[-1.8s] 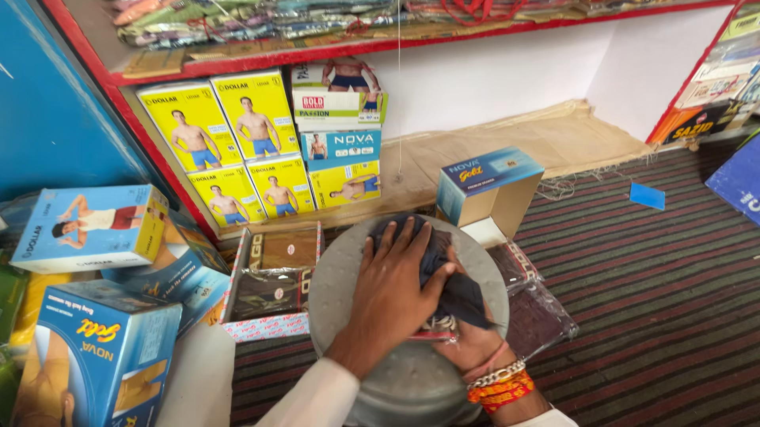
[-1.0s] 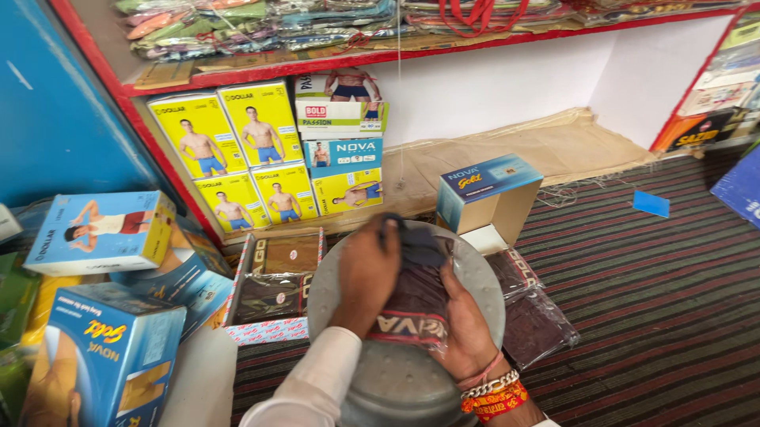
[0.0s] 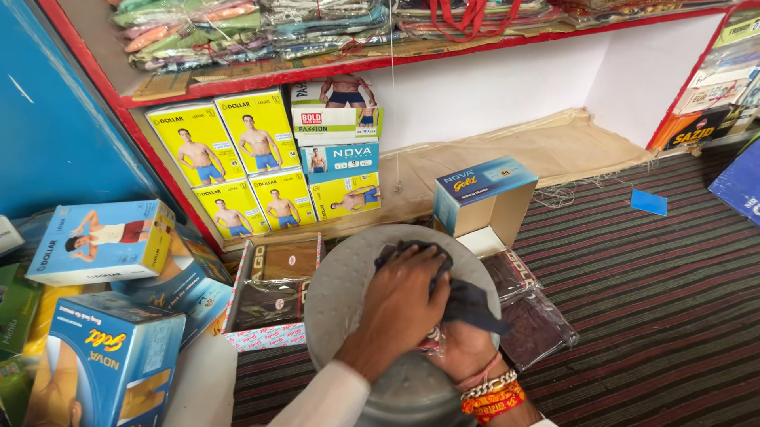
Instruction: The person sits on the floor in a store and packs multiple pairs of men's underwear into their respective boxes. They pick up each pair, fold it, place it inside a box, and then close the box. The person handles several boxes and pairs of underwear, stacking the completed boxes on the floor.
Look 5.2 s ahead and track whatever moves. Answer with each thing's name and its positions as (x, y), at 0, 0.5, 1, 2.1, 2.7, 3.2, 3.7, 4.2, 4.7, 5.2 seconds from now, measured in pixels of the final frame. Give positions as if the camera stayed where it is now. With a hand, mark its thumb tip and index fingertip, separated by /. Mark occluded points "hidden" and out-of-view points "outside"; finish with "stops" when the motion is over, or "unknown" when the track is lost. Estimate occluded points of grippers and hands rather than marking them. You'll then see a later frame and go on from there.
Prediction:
dark navy cloth: (449, 288) (373, 280) (339, 289) (407, 268) (317, 232) (409, 265) (321, 227) (371, 259) (378, 267) (340, 230)
maroon underwear in clear plastic packet: (432, 316) (408, 281) (376, 254) (390, 295) (376, 270) (378, 276) (375, 269) (409, 272) (408, 245) (403, 258)
left hand: (446, 275)/(443, 258) (358, 274)/(356, 278) (347, 253)/(354, 256) (398, 266)/(391, 257) (307, 219)/(308, 216) (400, 241)/(385, 233) (285, 201)/(298, 197) (365, 245)/(362, 262) (378, 255)/(366, 248) (354, 234)/(354, 234)
right hand: (447, 279)/(416, 271) (446, 260)/(414, 251) (412, 271)/(454, 215) (420, 281)/(401, 264) (404, 279)/(392, 246) (407, 295)/(419, 266) (409, 271)/(405, 237) (426, 264)/(424, 246) (443, 264)/(438, 243) (425, 266)/(414, 251)

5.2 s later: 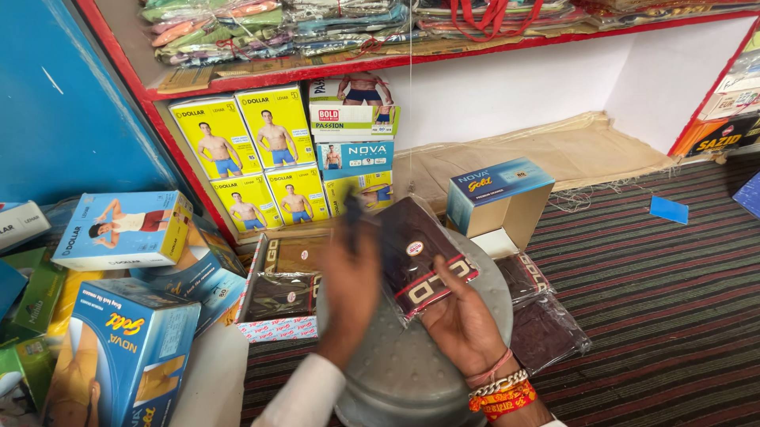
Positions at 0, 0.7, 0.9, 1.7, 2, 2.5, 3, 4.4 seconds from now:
dark navy cloth: (356, 225) (445, 262) (439, 266) (369, 278) (302, 286) (192, 261) (186, 363) (248, 284)
maroon underwear in clear plastic packet: (418, 255) (400, 251) (397, 250) (347, 250) (284, 253) (220, 323) (231, 327) (282, 256)
left hand: (370, 230)/(370, 230) (443, 284)/(428, 258) (436, 283)/(425, 245) (387, 299)/(379, 266) (299, 320)/(299, 273) (189, 268)/(190, 252) (145, 335)/(195, 305) (253, 298)/(240, 281)
right hand: (441, 263)/(429, 249) (458, 262)/(425, 255) (455, 260)/(429, 252) (394, 261)/(367, 253) (334, 251)/(310, 251) (216, 305)/(209, 292) (221, 324)/(226, 303) (301, 227)/(315, 206)

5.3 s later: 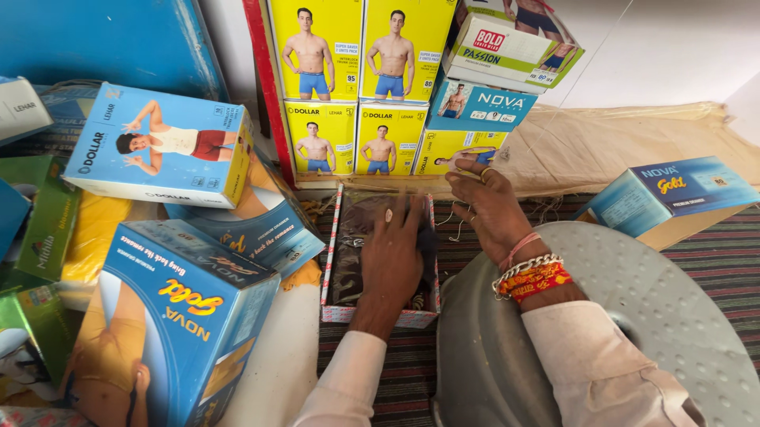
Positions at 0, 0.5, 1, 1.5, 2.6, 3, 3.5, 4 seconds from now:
dark navy cloth: (424, 247) (416, 252) (390, 229) (385, 244) outside outside outside (759, 290)
maroon underwear in clear plastic packet: outside outside outside outside outside outside (671, 313) (668, 295)
left hand: (408, 248)/(416, 198) (399, 259)/(408, 223) (362, 198)/(383, 185) (341, 235)/(367, 218) outside outside outside outside/(753, 237)
right hand: (454, 182)/(457, 164) (456, 185)/(458, 166) (399, 226)/(394, 190) (410, 220)/(407, 164) outside outside (621, 327)/(632, 299) (628, 321)/(636, 307)

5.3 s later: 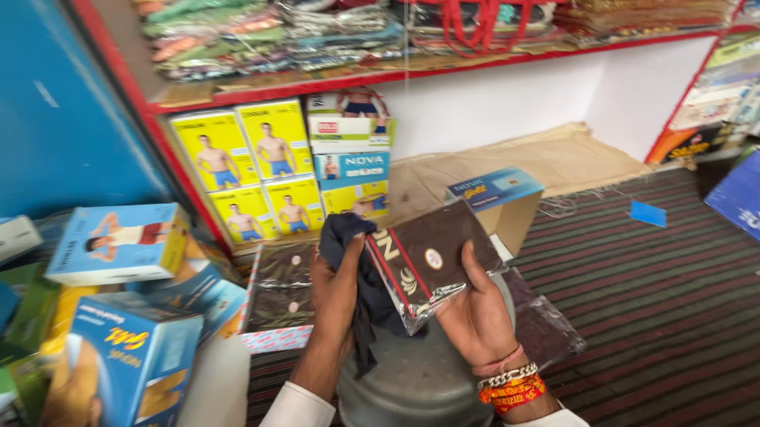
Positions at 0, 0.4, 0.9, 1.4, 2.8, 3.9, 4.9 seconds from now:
dark navy cloth: (360, 275) (397, 281) (420, 298) (400, 282) (417, 261) (391, 275) (371, 243)
maroon underwear in clear plastic packet: (430, 259) (426, 301) (439, 272) (429, 271) (400, 276) (411, 274) (408, 294)
left hand: (357, 235)/(354, 220) (443, 327)/(410, 262) (425, 249)/(422, 234) (400, 243)/(398, 216) (442, 289)/(433, 255) (377, 228)/(383, 220) (380, 235)/(369, 221)
right hand: (474, 243)/(443, 224) (441, 255)/(403, 257) (442, 256)/(420, 261) (444, 259)/(409, 256) (440, 264)/(411, 258) (432, 269)/(425, 256) (431, 267)/(407, 262)

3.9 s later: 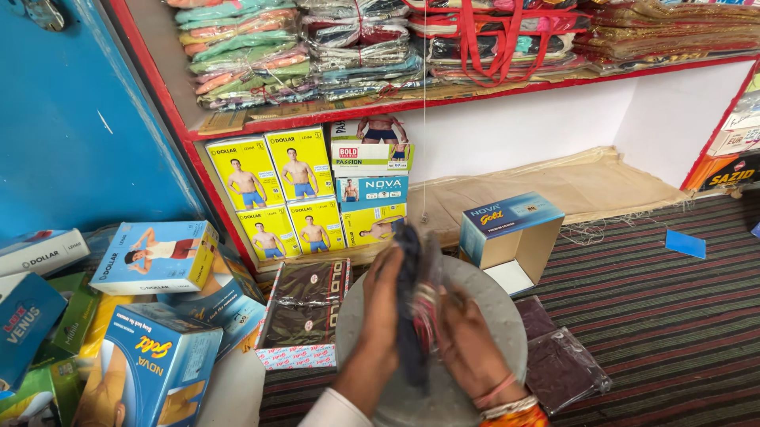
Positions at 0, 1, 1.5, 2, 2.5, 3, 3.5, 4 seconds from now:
dark navy cloth: (407, 297) (389, 265) (421, 268) (359, 260) (441, 260) (385, 270) (363, 284) (410, 254)
maroon underwear in clear plastic packet: (427, 297) (424, 315) (436, 322) (411, 289) (461, 298) (435, 285) (448, 272) (453, 292)
left hand: (395, 251)/(402, 243) (398, 258)/(389, 243) (444, 271)/(431, 270) (366, 238)/(368, 251) (449, 283)/(442, 264) (382, 248)/(381, 255) (346, 254)/(349, 253) (427, 254)/(421, 246)
right hand: (448, 292)/(443, 279) (447, 290)/(424, 284) (459, 286)/(428, 282) (433, 312)/(430, 273) (462, 297)/(452, 275) (434, 307)/(433, 291) (469, 289)/(455, 268) (469, 287)/(451, 278)

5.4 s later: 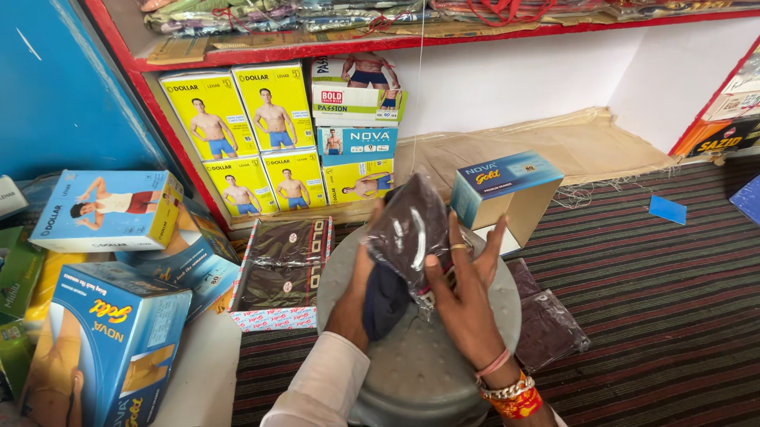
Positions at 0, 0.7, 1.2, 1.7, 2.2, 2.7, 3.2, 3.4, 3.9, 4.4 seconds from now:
dark navy cloth: (385, 294) (475, 263) (396, 239) (402, 302) stops
maroon underwear in clear plastic packet: (410, 237) (463, 242) (462, 251) (440, 240) (403, 232) (408, 239) (378, 255) (351, 252) (260, 276) (252, 286)
left hand: (379, 204)/(418, 202) (486, 276)/(484, 240) (412, 214)/(400, 202) (412, 216)/(399, 204) (365, 199)/(386, 206) (360, 205)/(388, 203) (369, 275)/(361, 236) (336, 263)/(339, 236) (227, 293)/(232, 271) (237, 291)/(212, 276)
right hand: (427, 261)/(455, 214) (487, 249)/(453, 241) (503, 230)/(454, 227) (461, 248)/(444, 233) (431, 256)/(423, 236) (423, 263)/(424, 238) (398, 278)/(414, 228) (366, 276)/(388, 222) (281, 262)/(280, 241) (284, 247)/(287, 223)

